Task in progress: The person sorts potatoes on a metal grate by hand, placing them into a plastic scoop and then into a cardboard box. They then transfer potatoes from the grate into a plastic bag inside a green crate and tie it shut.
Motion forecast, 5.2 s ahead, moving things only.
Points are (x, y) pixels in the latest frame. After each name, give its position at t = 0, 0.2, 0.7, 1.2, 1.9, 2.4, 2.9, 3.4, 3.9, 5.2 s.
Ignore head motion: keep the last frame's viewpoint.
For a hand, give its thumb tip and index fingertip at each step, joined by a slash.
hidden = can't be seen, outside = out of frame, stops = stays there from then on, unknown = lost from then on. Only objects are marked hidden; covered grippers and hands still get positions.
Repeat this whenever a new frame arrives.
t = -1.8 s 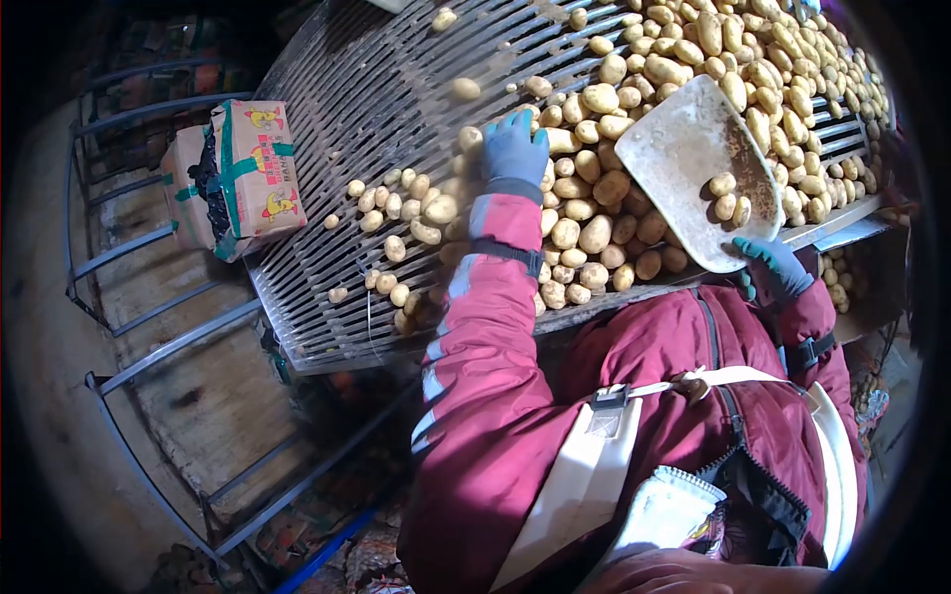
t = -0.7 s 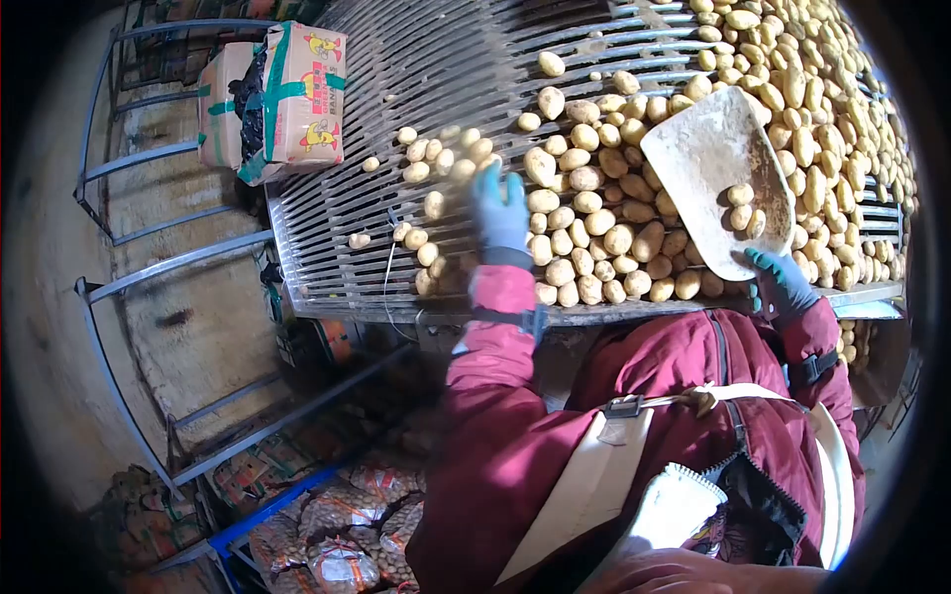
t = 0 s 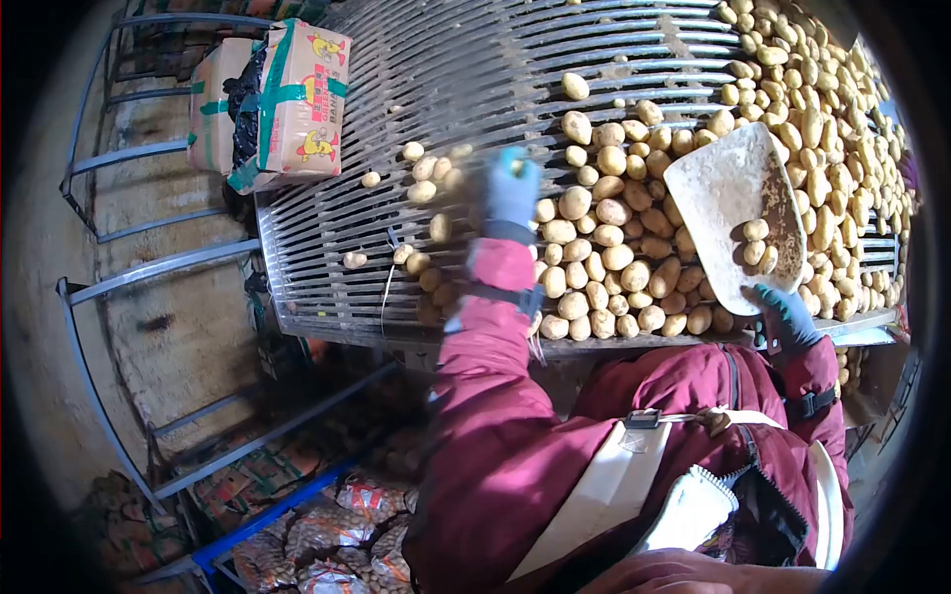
white plastic scoop: (737, 215) (736, 217) (738, 214) (758, 225) (800, 265) (788, 218) (804, 251) (817, 249) (815, 230) (852, 452)
three small potatoes: (759, 247) (759, 246) (760, 246) (775, 254) (802, 289) (800, 284) (798, 280) (815, 280) (815, 263) (843, 458)
small yellow potato: hidden hidden (532, 143) (641, 174) (793, 210) (840, 350) hidden hidden hidden hidden
left hand: (531, 163)/(525, 153) (470, 157)/(461, 138) (541, 150)/(534, 135) (652, 184)/(643, 162) (799, 220)/(796, 189) (840, 356)/(840, 344) (833, 398)/(844, 383) (639, 148)/(616, 117) (689, 213)/(672, 172) (758, 243)/(762, 211)
right hand: (758, 285)/(746, 283) (755, 286)/(744, 288) (759, 293)/(751, 298) (771, 293)/(763, 285) (793, 320)/(784, 323) (766, 301)/(761, 284) (785, 325)/(771, 324) (804, 304)/(793, 313) (804, 288)/(792, 295) (845, 445)/(840, 440)

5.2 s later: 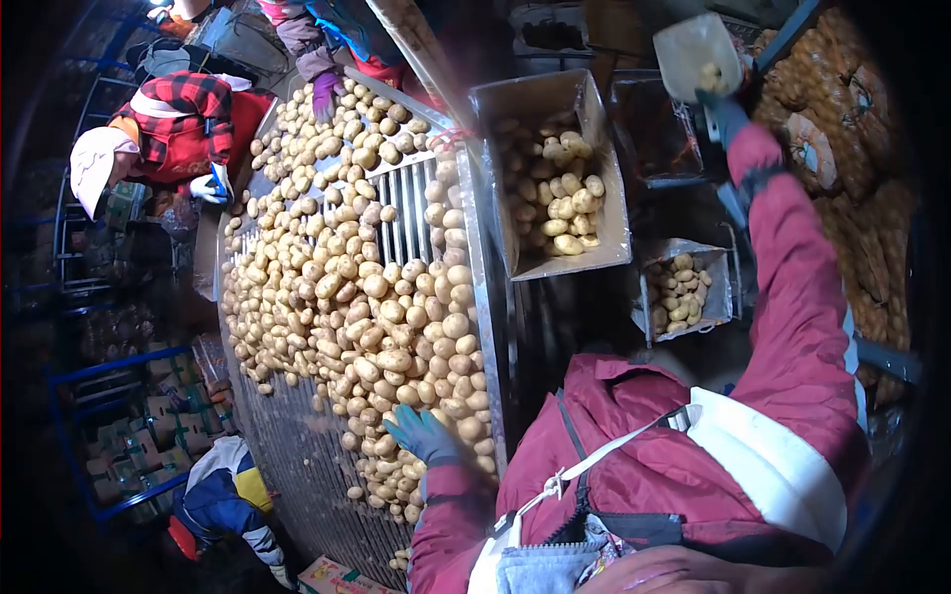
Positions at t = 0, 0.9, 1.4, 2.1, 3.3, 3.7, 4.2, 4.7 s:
white plastic scoop: (697, 58) (706, 130) (464, 431) outside (327, 435) (311, 454) outside (372, 554)
left hand: (430, 412)/(405, 404) (427, 411)/(407, 408) (453, 499)/(455, 473) outside (316, 429)/(305, 435) (299, 462)/(296, 463) outside (367, 576)/(356, 558)
right hand: (693, 82)/(691, 94) (713, 170)/(709, 186) (542, 439)/(550, 438) (542, 593)/outside (387, 450)/(396, 447) (377, 446)/(381, 439) (457, 582)/(462, 579) (414, 539)/(419, 535)

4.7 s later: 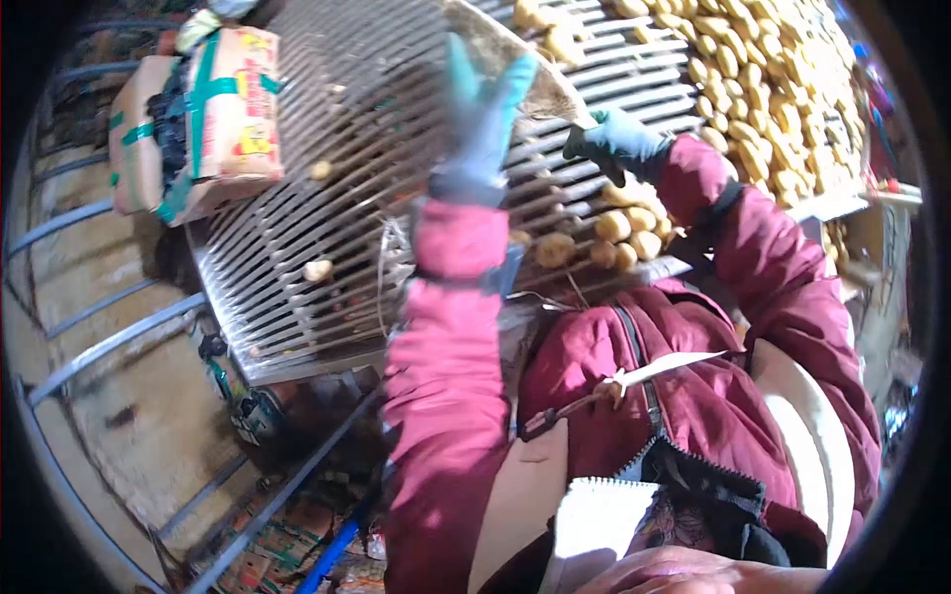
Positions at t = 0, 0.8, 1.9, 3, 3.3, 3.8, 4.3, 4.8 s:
white plastic scoop: (513, 71) (670, 197) (702, 125) (419, 205) (401, 203) (357, 253) (291, 269) (330, 261)
left hand: (521, 65)/(470, 40) (656, 157)/(635, 145) (667, 135)/(650, 120) (370, 309)/(351, 296) (362, 399)/(340, 390) (341, 438)/(323, 430) (269, 291)/(251, 268) (411, 309)/(398, 291)
right hand: (571, 144)/(571, 151) (726, 247)/(721, 241) (772, 211)/(764, 202) (503, 274)/(517, 270) (481, 269)/(487, 258) (442, 326)/(445, 322) (357, 339)/(351, 324) (600, 377)/(586, 369)

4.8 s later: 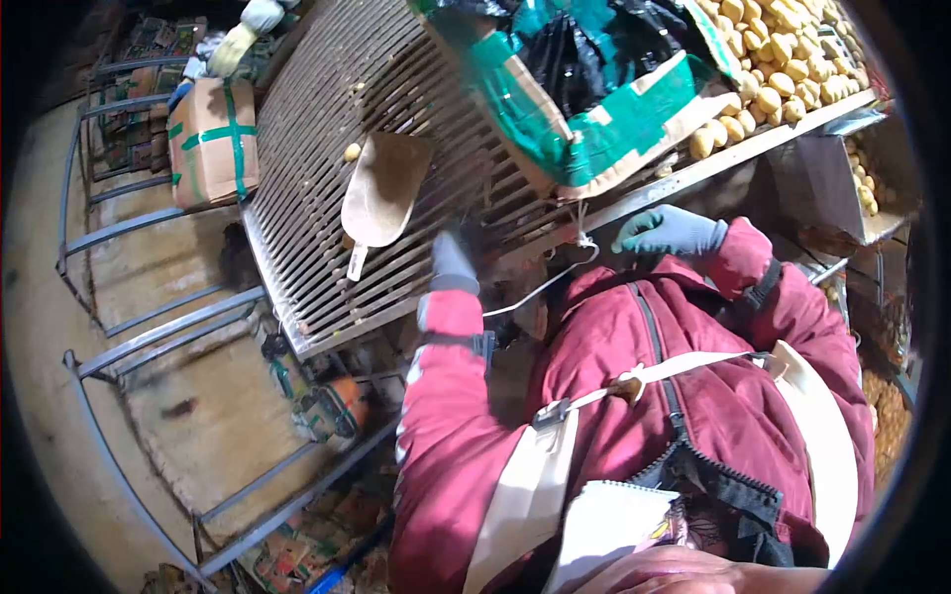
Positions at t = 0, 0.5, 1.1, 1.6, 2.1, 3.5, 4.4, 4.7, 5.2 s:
cardboard box with green tape: (582, 82) (582, 82) (582, 82) (582, 82) (568, 46) (557, 7) (598, 17) (594, 21) (587, 29)
black plastic bag: (594, 42) (594, 42) (594, 42) (594, 42) (594, 42) (594, 42) outside outside outside
small knife on a string: hidden (708, 132) (713, 40) outside outside hidden hidden (697, 10) (642, 18)
left hand: (458, 225)/(446, 215) (721, 241)/(706, 239) (810, 128)/(812, 107) outside outside outside (647, 10)/outside outside outside
right hand: (626, 251)/(615, 251) (696, 154)/(655, 158) (737, 128)/(716, 129) outside outside outside outside (725, 8)/(711, 9) (663, 34)/(638, 21)

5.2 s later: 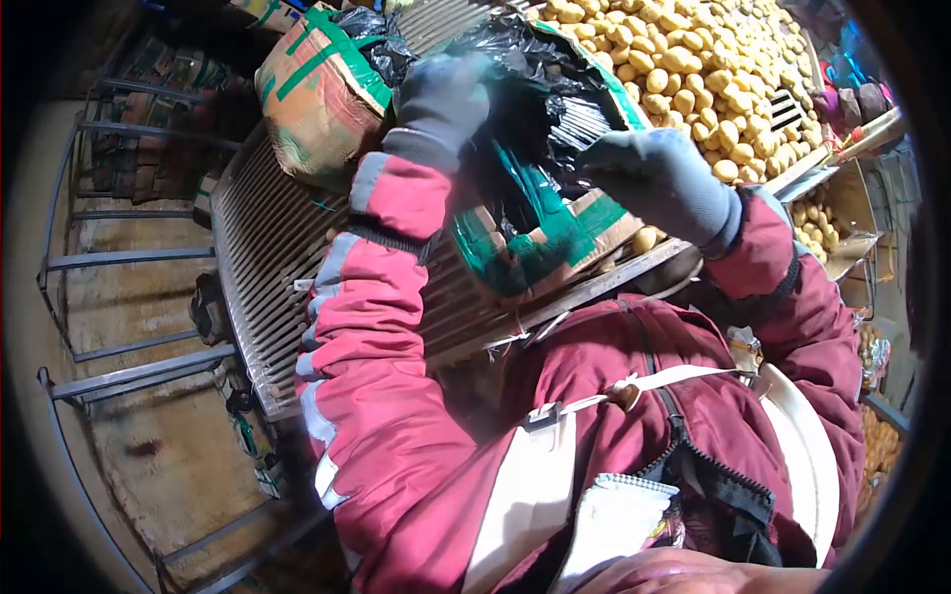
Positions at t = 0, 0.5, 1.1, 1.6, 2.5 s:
cardboard box with green tape: (538, 160) (538, 160) (555, 151) (544, 144) (554, 152)
black plastic bag: (535, 111) (533, 120) (493, 101) (528, 136) (539, 129)
small knife on a string: (585, 166) (650, 196) hidden hidden hidden
left hand: (476, 81)/(485, 64) (445, 101)/(459, 76) (591, 120)/(577, 113) (577, 196)/(567, 191) (497, 114)/(477, 48)
right hand: (600, 179)/(582, 170) (658, 218)/(664, 216) (619, 121)/(616, 62) (623, 94)/(605, 46) (630, 102)/(606, 52)

